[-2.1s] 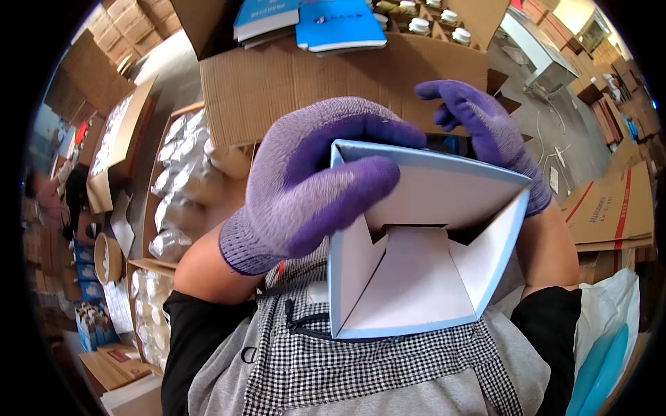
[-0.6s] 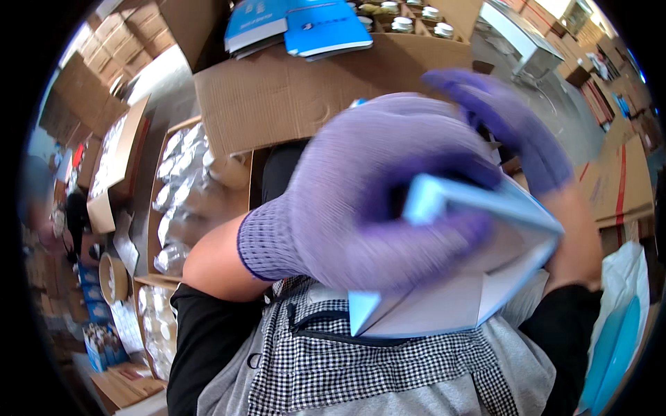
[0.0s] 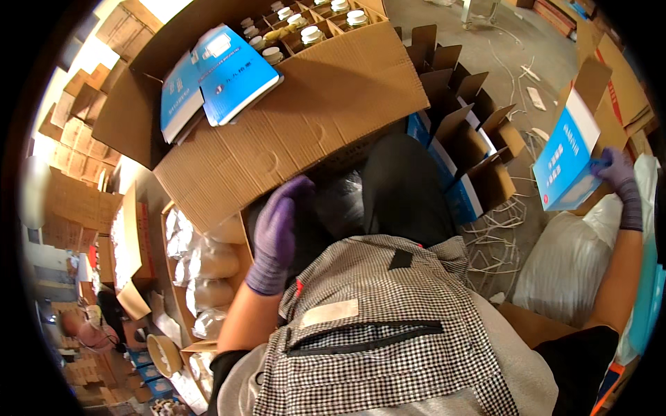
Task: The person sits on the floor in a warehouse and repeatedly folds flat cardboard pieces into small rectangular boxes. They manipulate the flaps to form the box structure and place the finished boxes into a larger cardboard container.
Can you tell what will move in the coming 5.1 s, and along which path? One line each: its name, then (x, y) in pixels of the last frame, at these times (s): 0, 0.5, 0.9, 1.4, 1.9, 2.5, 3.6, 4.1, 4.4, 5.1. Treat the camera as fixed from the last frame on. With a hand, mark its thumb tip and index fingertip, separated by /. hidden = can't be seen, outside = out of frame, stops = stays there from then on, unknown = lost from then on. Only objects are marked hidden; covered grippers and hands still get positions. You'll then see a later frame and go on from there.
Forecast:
blue printed cardboard box: (570, 151) (520, 182) (519, 175) stops
blue printed cardboard box: (216, 78) (216, 78) (208, 80) (192, 80) (272, 112) (271, 148) (349, 216) (315, 222) (335, 225) (481, 70)
left hand: (285, 199)/(301, 180) (323, 214)/(330, 201) (297, 121)/(259, 76) (220, 111)/(204, 87) (180, 188)/(156, 188) (118, 165)/(142, 150) (304, 296)/(284, 252) (230, 214)/(238, 175) (256, 218)/(273, 183) (299, 238)/(319, 96)
right hand: (597, 172)/(603, 153) (513, 214)/(521, 199) (544, 197)/(546, 188) (401, 128)/(382, 121) (347, 139)/(336, 129) (480, 6)/outside (462, 165)/(441, 118) (340, 286)/(305, 247) (363, 312)/(331, 259) outside

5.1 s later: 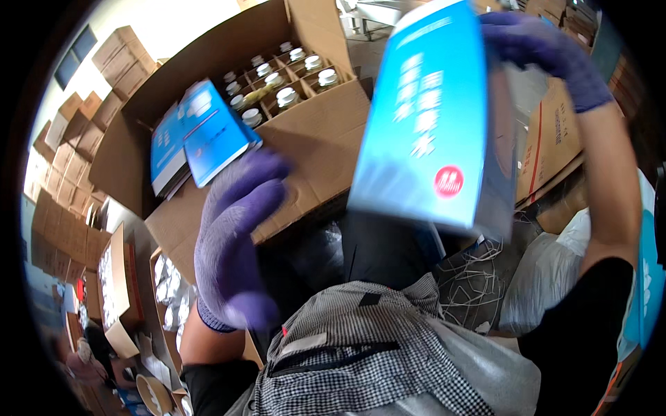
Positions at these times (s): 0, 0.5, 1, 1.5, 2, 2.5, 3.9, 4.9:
blue printed cardboard box: (437, 125) (464, 91) (426, 108) hidden hidden hidden hidden (443, 109)
blue printed cardboard box: (198, 133) (198, 133) (198, 133) (189, 143) (238, 174) (246, 251) (287, 311) (487, 127)
left hand: (273, 310)/(281, 195) (317, 280)/(317, 271) (331, 260)/(326, 248) (224, 188)/(207, 161) (233, 262)/(198, 242) (128, 251)/(138, 236) (232, 302)/(242, 264) (297, 261)/(304, 258)
right hand: (488, 43)/(469, 33) (480, 112)/(485, 103) (449, 126)/(447, 118) (403, 141)/(394, 128) (304, 209)/(297, 207) (347, 195)/(335, 142) (339, 304)/(300, 260) (498, 142)/(509, 135)

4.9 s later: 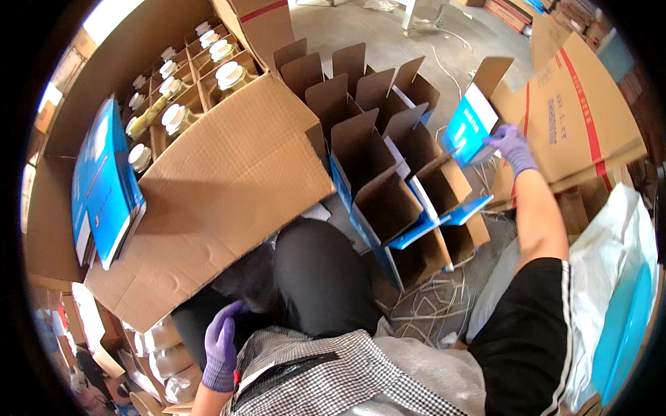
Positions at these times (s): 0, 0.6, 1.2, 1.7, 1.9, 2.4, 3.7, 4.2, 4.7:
blue printed cardboard box: (473, 120) (443, 120) stops
blue printed cardboard box: (104, 187) (104, 187) (101, 199) (173, 233) (141, 224) (116, 186) (83, 227) (166, 359) (194, 401)
left hand: (228, 317)/(238, 306) (204, 311)/(183, 282) (144, 266)/(127, 251) (178, 327)/(142, 313) (99, 302)/(107, 282) (75, 243)/(85, 238) unknown
right hand: (485, 140)/(499, 131) (477, 132)/(475, 121) (248, 284)/(240, 261) (201, 264)/(209, 241) (150, 255)/(163, 218) (104, 191)/(113, 120) (86, 248)/(81, 194) outside/(212, 356) outside/(205, 374)

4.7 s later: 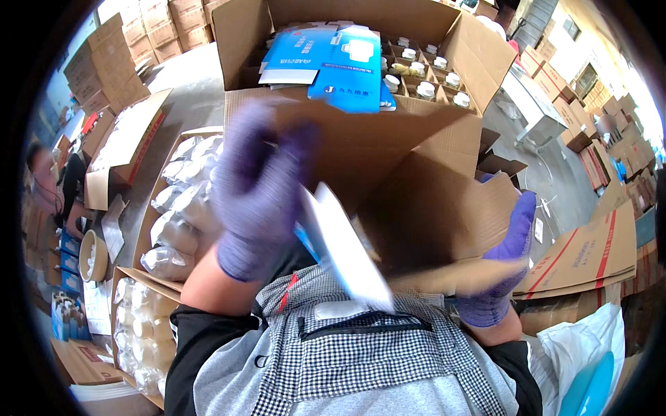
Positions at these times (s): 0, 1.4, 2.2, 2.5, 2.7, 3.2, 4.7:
blue printed cardboard box: (401, 213) (393, 271) (577, 226) (532, 247) (518, 243) (511, 207) hidden
blue printed cardboard box: (328, 64) (328, 64) (328, 64) (328, 64) (328, 64) (355, 58) (426, 248)
left hand: (309, 152)/(317, 120) (358, 234)/(378, 208) (353, 217)/(360, 209) (356, 227)/(358, 222) (359, 225)/(360, 220) (344, 135)/(348, 89) (347, 323)/(372, 239)
right hand: (504, 203)/(489, 183) (437, 344)/(430, 285) (583, 235)/(589, 239) (527, 253)/(535, 256) (508, 250)/(505, 261) (531, 213)/(528, 204) (490, 230)/(486, 207)

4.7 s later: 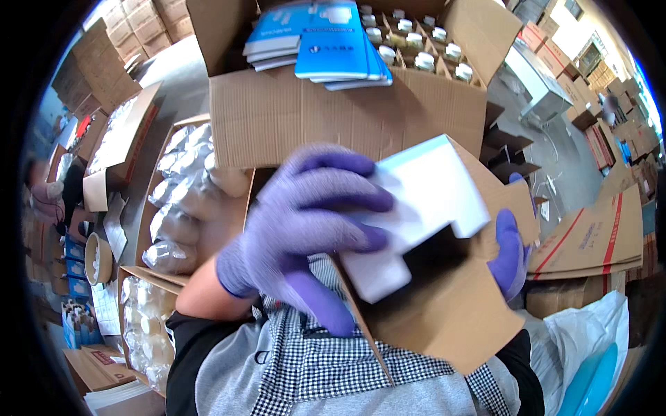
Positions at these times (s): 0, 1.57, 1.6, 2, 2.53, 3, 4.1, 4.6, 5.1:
blue printed cardboard box: (427, 250) (500, 200) (531, 195) (580, 248) (528, 250) (542, 217) hidden hidden hidden
blue printed cardboard box: (317, 40) (317, 40) (317, 40) (317, 40) (317, 40) (312, 39) (346, 148) (448, 252) (398, 234)
left hand: (339, 328)/(366, 232) (397, 107)/(417, 65) (387, 106)/(408, 73) (358, 169)/(366, 166) (365, 192)/(366, 187) (325, 97)/(331, 56) (215, 75)/(227, 63) (374, 276)/(404, 193) (358, 228)/(375, 181)
right hand: (499, 214)/(494, 189) (575, 111)/(559, 124) (601, 125)/(586, 138) (581, 244)/(586, 249) (509, 270)/(508, 265) (521, 224)/(524, 215) (503, 189)/(487, 134) (507, 219)/(514, 190) (432, 284)/(432, 246)

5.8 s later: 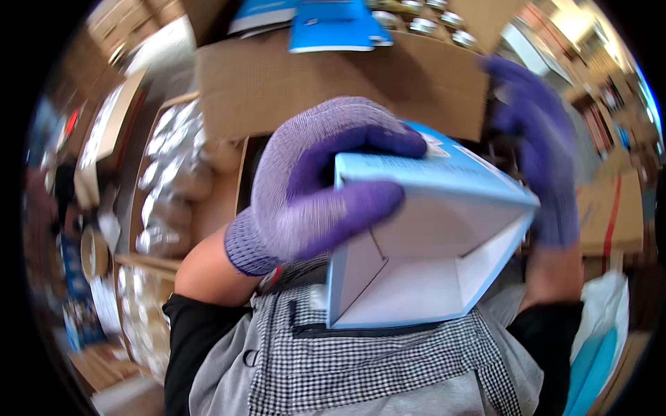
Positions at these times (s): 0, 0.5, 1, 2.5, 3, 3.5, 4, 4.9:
blue printed cardboard box: (421, 234) (583, 217) (531, 257) hidden hidden hidden hidden hidden
blue printed cardboard box: (312, 19) (312, 19) (312, 19) (307, 94) (360, 141) (422, 212) (397, 197) (469, 215)
left hand: (405, 211)/(418, 150) (399, 141)/(409, 94) (364, 162)/(367, 157) (191, 46)/(185, 41) (219, 48)/(232, 45) (360, 312)/(378, 205) (376, 153)/(374, 77) (519, 221)/(502, 64)
right hand: (501, 103)/(484, 79) (634, 197)/(624, 202) (527, 268)/(536, 265) (393, 173)/(384, 150) (543, 155)/(485, 131) (519, 193)/(514, 164) (429, 242)/(447, 190) (585, 98)/(576, 128)

